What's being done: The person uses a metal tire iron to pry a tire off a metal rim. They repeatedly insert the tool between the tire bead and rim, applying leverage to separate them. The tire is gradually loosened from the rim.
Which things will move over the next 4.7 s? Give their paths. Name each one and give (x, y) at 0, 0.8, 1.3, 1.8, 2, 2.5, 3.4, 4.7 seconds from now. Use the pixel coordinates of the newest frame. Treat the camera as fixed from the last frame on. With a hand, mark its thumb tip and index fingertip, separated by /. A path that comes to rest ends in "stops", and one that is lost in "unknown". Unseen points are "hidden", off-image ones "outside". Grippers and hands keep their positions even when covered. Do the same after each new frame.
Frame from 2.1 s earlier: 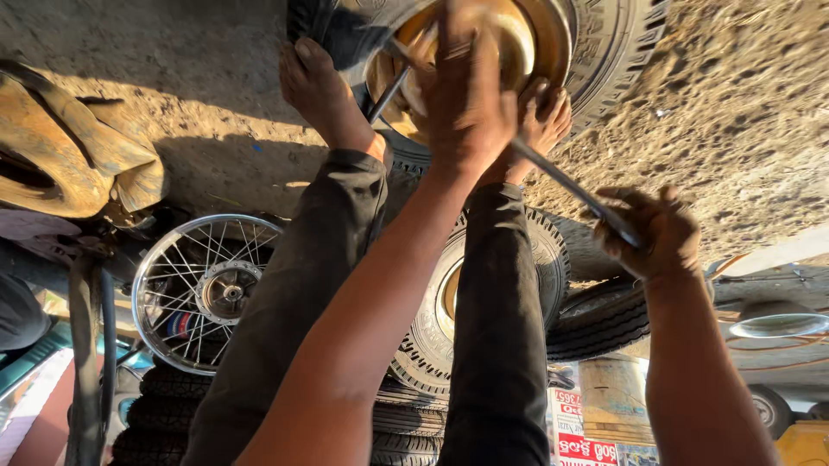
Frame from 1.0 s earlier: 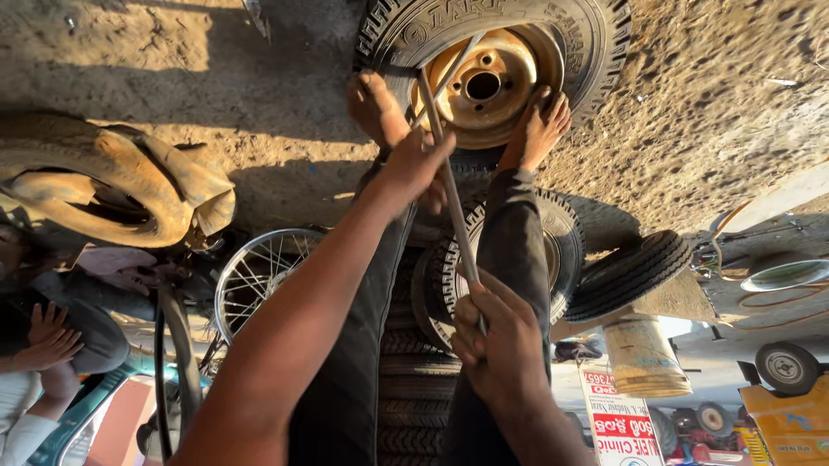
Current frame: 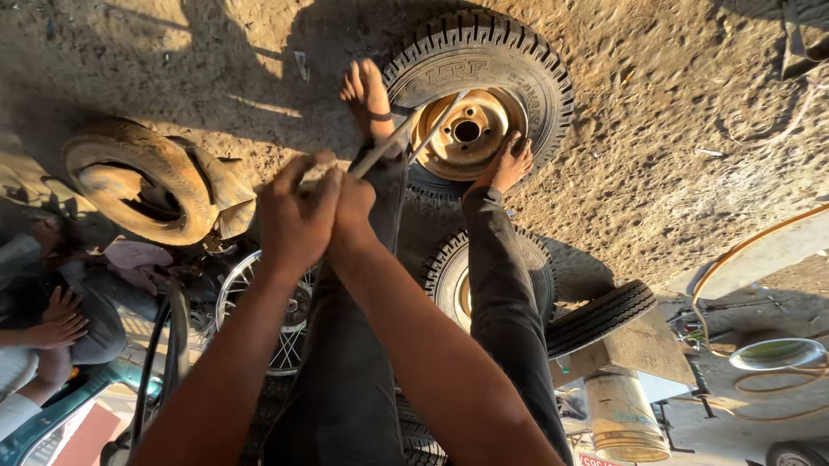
long metal tire iron: (364, 166) (354, 137) (335, 132) (355, 125) (365, 119) (424, 191) (643, 337) (651, 285)
left hand: (333, 172)/(328, 162) (312, 137)/(312, 131) (282, 125)/(283, 125) (311, 121)/(312, 118) (338, 122)/(332, 118) (357, 214)/(351, 207) (298, 304)/(293, 288) (209, 317)/(211, 299)
right hand: (335, 166)/(318, 174) (323, 133)/(314, 149) (299, 126)/(299, 145) (332, 113)/(312, 120) (353, 107)/(324, 107) (407, 201)/(406, 210) (617, 364)/(620, 378) (638, 344)/(642, 364)

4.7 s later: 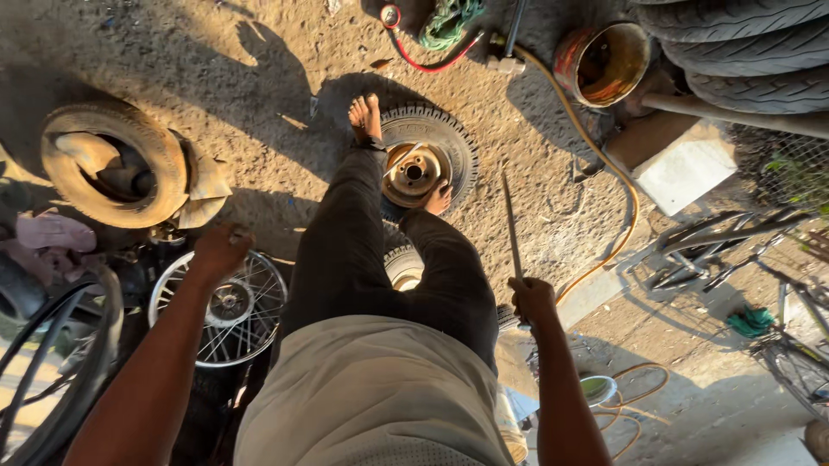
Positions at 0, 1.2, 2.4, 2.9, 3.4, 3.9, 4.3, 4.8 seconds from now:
long metal tire iron: (514, 249) (525, 290) (535, 232) (584, 231) (573, 196) (542, 197) hidden hidden
left hand: (256, 236)/(250, 229) (334, 276)/(327, 266) (293, 293)/(289, 288) (371, 301)/(364, 292) (351, 317)/(348, 312) (338, 304)/(335, 300) (365, 290)/(365, 286) (331, 298)/(330, 294)
right hand: (508, 280)/(510, 294) (520, 314)/(520, 322) (540, 264)/(549, 275) (589, 255)/(601, 264) (584, 222)/(599, 232) (556, 228)/(571, 224) (588, 212)/(605, 210) (566, 205)/(581, 205)

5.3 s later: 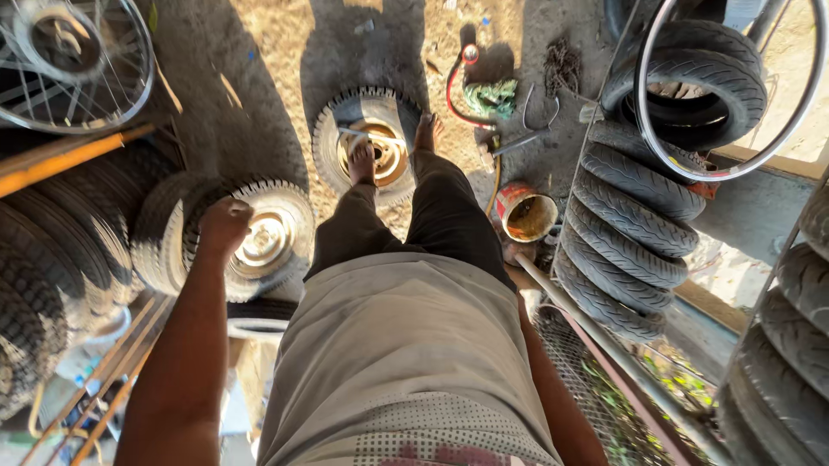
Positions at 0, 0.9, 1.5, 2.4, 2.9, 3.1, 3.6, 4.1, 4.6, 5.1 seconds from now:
long metal tire iron: hidden hidden (534, 226) (457, 299) (482, 268) (476, 254) (474, 224) (462, 267) (410, 301) (371, 275)
left hand: (254, 205)/(248, 203) (235, 186)/(236, 184) (332, 213)/(327, 208) (289, 151)/(284, 147) (304, 142)/(299, 130) (261, 147)/(248, 137) (294, 61)/(289, 56) (316, 122)/(311, 115) (330, 47)/(322, 40) (424, 15)/(417, 8)
right hand: (494, 270)/(486, 271) (492, 256)/(501, 261) (522, 246)/(525, 259) (447, 317)/(448, 333) (468, 286)/(465, 298) (461, 273)/(458, 288) (459, 239)/(456, 254) (448, 282)/(444, 297) (396, 303)/(389, 314) (356, 282)/(344, 293)

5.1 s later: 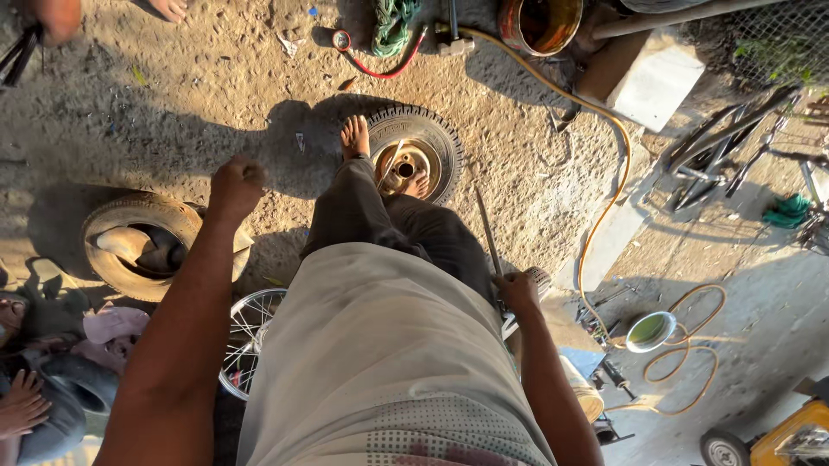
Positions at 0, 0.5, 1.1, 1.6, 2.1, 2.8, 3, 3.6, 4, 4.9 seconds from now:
long metal tire iron: (494, 254) (498, 283) (466, 261) (472, 292) (487, 288) (483, 238) (486, 254) (508, 285) (496, 271) (491, 268)
left hand: (270, 161)/(266, 159) (303, 197)/(296, 190) (268, 154)/(260, 153) (322, 140)/(314, 134) (309, 201)/(298, 195) (282, 156)/(274, 147) (286, 159)/(279, 159) (336, 210)/(326, 201) (333, 182)/(324, 170) (234, 263)/(232, 261)
right hand: (491, 272)/(496, 283) (491, 300)/(495, 312) (462, 285)/(465, 298) (464, 310)/(463, 319) (483, 303)/(484, 315) (475, 264)/(481, 269) (484, 280)/(483, 290) (503, 299)/(505, 313) (492, 292)/(491, 303) (486, 282)/(493, 296)

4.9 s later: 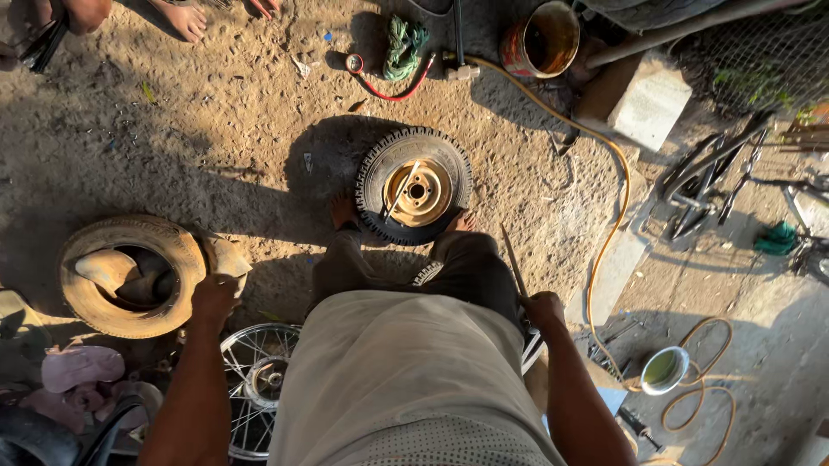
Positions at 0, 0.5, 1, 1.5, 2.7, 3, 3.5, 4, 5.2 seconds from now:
long metal tire iron: (518, 278) (490, 236) (433, 214) (435, 223) (433, 214) (438, 199) (438, 201) (432, 210) (435, 203)
left hand: (241, 273)/(237, 273) (340, 225)/(331, 222) (439, 239)/(434, 237) (399, 196)/(395, 186) (446, 179)/(442, 159) (443, 177)/(444, 156) (445, 177)/(445, 157) (447, 175)/(444, 155) (438, 182)/(443, 164)
right hand: (514, 294)/(522, 309) (498, 267)/(505, 266) (468, 252)/(468, 257) (466, 248)/(476, 256) (505, 236)/(491, 246) (538, 261)/(520, 261) (477, 226)/(473, 232) (490, 239)/(486, 237) (520, 268)/(512, 270)

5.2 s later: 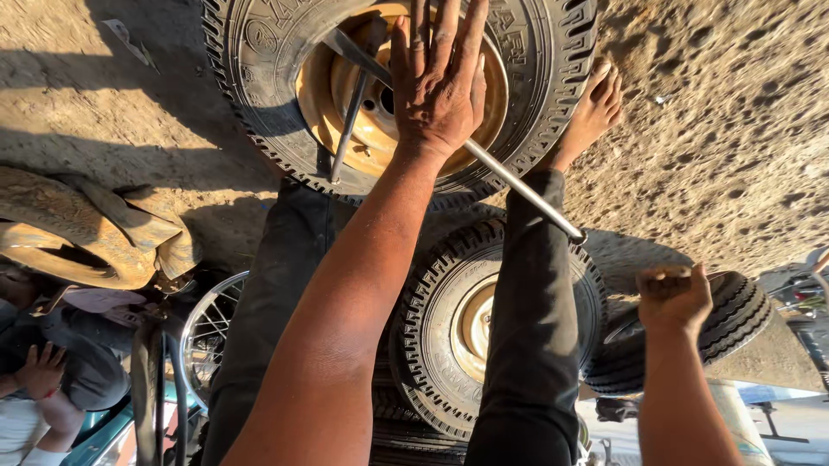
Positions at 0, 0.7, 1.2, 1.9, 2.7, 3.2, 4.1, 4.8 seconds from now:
long metal tire iron: (457, 136) (455, 133) (467, 129) (387, 206) (168, 243) (177, 212) outside outside
left hand: (484, 43)/outside (475, 41)/outside (476, 47)/outside (407, 144)/(403, 136) outside/(54, 437) outside outside outside
right hand: (703, 245)/(675, 255) (671, 221)/(645, 235) (612, 192)/(591, 201) (405, 362)/(380, 387) (268, 295)/(247, 313) (236, 234)/(233, 244) outside outside

